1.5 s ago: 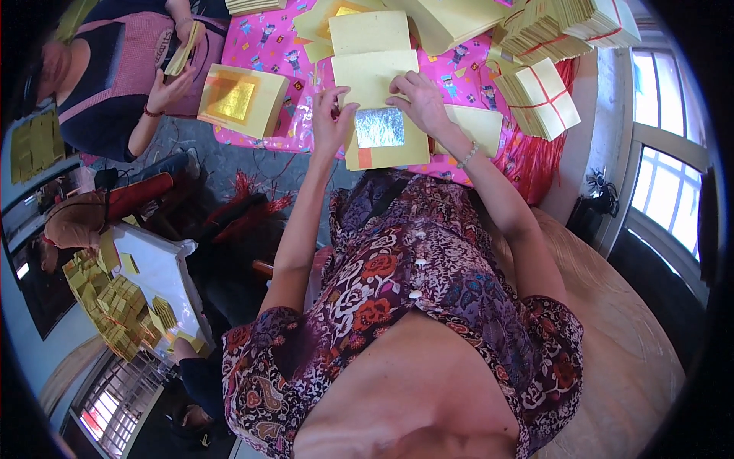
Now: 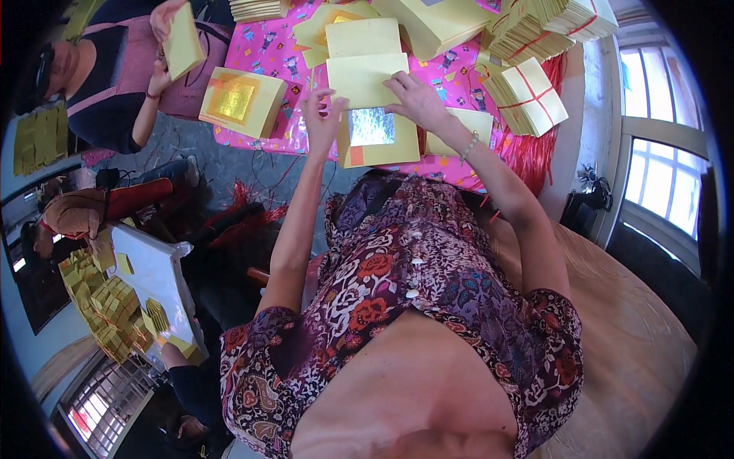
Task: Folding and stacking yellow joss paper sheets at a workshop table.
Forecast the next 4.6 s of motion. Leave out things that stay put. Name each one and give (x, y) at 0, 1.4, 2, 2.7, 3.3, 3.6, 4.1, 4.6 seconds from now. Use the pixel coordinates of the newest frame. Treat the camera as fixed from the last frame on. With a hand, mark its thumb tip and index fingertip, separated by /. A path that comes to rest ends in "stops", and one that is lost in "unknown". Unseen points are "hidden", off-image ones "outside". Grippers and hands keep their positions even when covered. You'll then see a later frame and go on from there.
yellow joss paper sheet with silver foil: (367, 81) (454, 128) stops
yellow joss paper sheet with silver foil: (377, 133) (377, 133) (377, 133) (377, 133) (377, 133) (377, 133) (375, 110) (374, 109)
left hand: (349, 103)/(333, 94) (443, 190)/(455, 160) (446, 181)/(453, 150) (369, 168)/(334, 139) (370, 171)/(340, 143) (367, 169)/(338, 140) (361, 164)/(363, 140) (360, 154)/(360, 148)
right hand: (385, 105)/(389, 83) (474, 140)/(476, 137) (476, 140)/(492, 136) (427, 140)/(427, 126) (423, 142)/(422, 129) (423, 143)/(423, 128) (412, 160)/(407, 131) (412, 150)/(414, 144)

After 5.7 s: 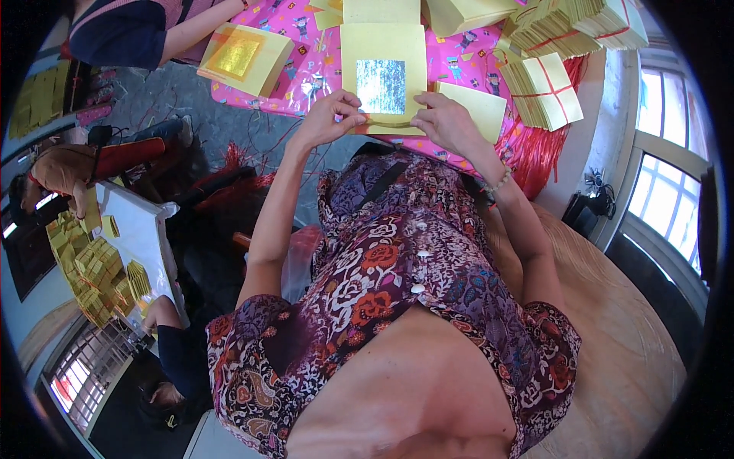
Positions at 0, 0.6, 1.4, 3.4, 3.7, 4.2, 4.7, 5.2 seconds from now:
yellow joss paper sheet with silver foil: (383, 78) (381, 72) (384, 50) (389, 44) stops
left hand: (364, 121)/(361, 119) (348, 97)/(351, 81) (349, 66)/(336, 74) (382, 63)/(372, 52) (395, 71)/(378, 48) stops
right hand: (418, 123)/(419, 118) (421, 137)/(420, 103) (420, 69)/(438, 81) (422, 59)/(440, 68) (423, 55)/(441, 51) (409, 76)/(419, 74) (424, 77)/(434, 79) (410, 68)/(416, 62)

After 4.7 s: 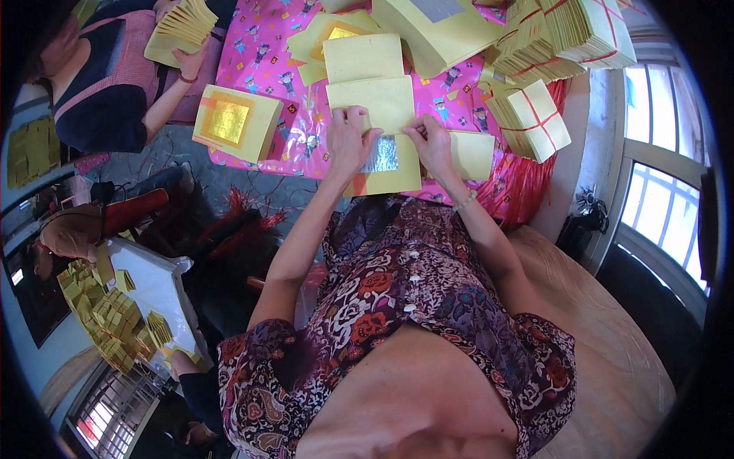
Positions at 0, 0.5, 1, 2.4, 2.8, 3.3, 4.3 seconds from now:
yellow joss paper sheet with silver foil: (372, 104) (369, 104) (368, 105) (369, 108) (450, 134) (460, 156) (461, 153)
left hand: (379, 131)/(361, 112) (378, 129)/(363, 109) (358, 131)/(347, 112) (339, 120)/(323, 109) (413, 141)/(400, 117) (421, 148)/(428, 120) (435, 169)/(443, 154)
right hand: (406, 129)/(415, 129) (392, 123)/(396, 116) (389, 129)/(392, 121) (383, 132)/(385, 106) (466, 141)/(464, 137) (467, 160)/(470, 154) (462, 161)/(471, 156)

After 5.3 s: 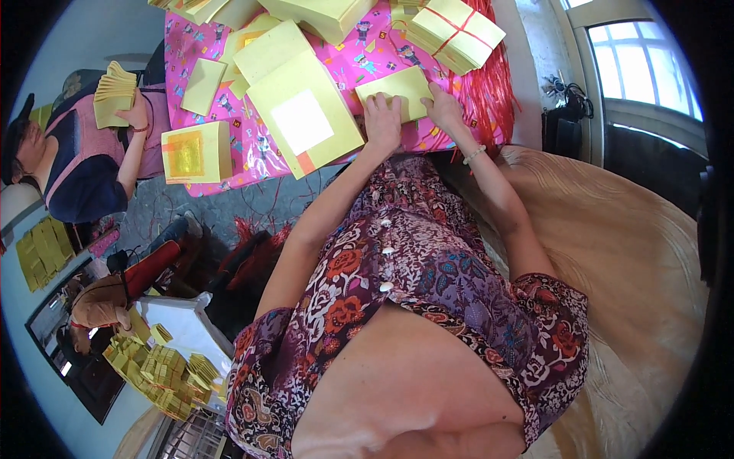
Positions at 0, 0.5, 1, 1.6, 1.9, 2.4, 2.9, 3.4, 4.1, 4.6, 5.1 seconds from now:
yellow joss paper sheet with silver foil: (397, 94) (390, 95) (378, 92) stops
yellow joss paper sheet with silver foil: (304, 116) (304, 116) (304, 116) (314, 110) (315, 109) (317, 108) (316, 108) (309, 103) (306, 91) (307, 100) (310, 102)
left hand: (395, 117)/(395, 101) (393, 123)/(399, 102) (406, 130)/(410, 106) (327, 164)/(317, 142) (324, 166)/(317, 149) (322, 153)/(322, 152) (322, 155)/(320, 155) (301, 144)/(299, 123) (292, 118)/(264, 107) (291, 125)/(265, 112) (295, 126)/(280, 118)
right hand: (422, 100)/(430, 90) (421, 102)/(439, 94) (429, 93)/(441, 78) (365, 148)/(354, 126) (366, 146)/(358, 128) (360, 135)/(362, 128) (357, 132)/(360, 126) (359, 129)/(356, 121) (341, 90)/(361, 92) (343, 96)/(362, 97) (348, 96)/(367, 99)

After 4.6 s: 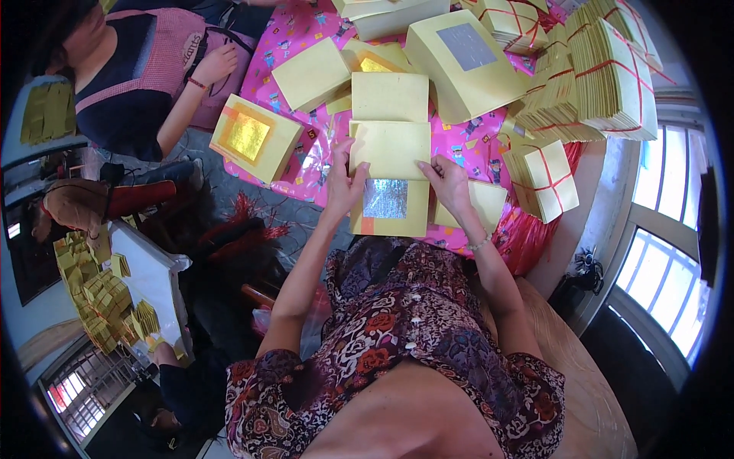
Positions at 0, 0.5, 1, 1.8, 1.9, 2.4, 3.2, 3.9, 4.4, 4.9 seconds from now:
left hand: (365, 164)/(350, 139) (368, 166)/(360, 151) (370, 166)/(362, 150) (399, 163)/(384, 145) (399, 163)/(384, 145) (396, 166)/(380, 147) (388, 165)/(372, 145) (361, 164)/(357, 150) (353, 165)/(355, 155) (351, 150)/(333, 141)
right hand: (421, 165)/(435, 174) (425, 167)/(438, 178) (425, 167)/(437, 174) (423, 157)/(438, 161) (424, 157)/(438, 157) (415, 168)/(425, 168) (399, 169)/(408, 163) (400, 167)/(407, 160) (400, 168)/(406, 161) (399, 168)/(406, 149)

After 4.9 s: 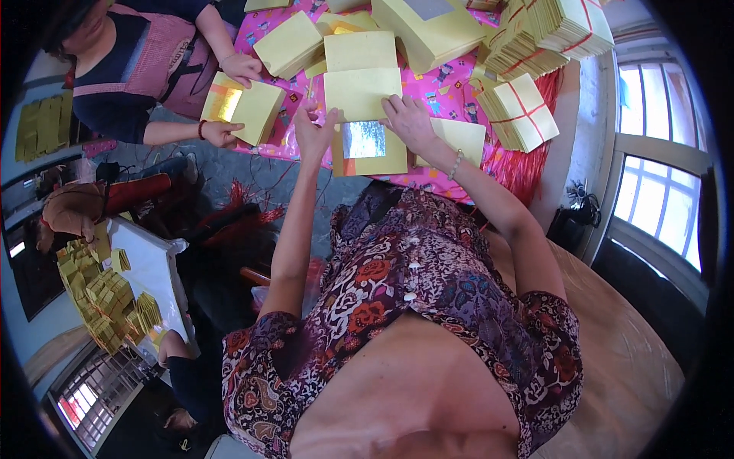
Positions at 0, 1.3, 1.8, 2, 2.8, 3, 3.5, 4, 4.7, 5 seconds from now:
yellow joss paper sheet with silver foil: (364, 95) (447, 140) (444, 140) (444, 140) (440, 133) stops
yellow joss paper sheet with silver foil: (369, 148) (369, 148) (369, 148) (369, 148) (353, 123) (353, 124) (350, 125) (348, 123) (341, 118) (333, 95)
left hand: (333, 111)/(315, 105) (414, 154)/(401, 111) (411, 151)/(405, 113) (411, 146)/(410, 111) (354, 174)/(357, 147) (354, 172)/(358, 146) (355, 164)/(355, 158) (354, 159)/(354, 157) (331, 148)/(332, 131) (329, 125)/(329, 118)
right hand: (383, 124)/(387, 104) (455, 152)/(464, 147) (455, 155)/(467, 149) (456, 154)/(469, 147) (391, 171)/(389, 150) (390, 171)/(388, 150) (391, 159)/(395, 154) (388, 154)/(391, 151) (390, 150)/(394, 147) (392, 141)/(387, 119)

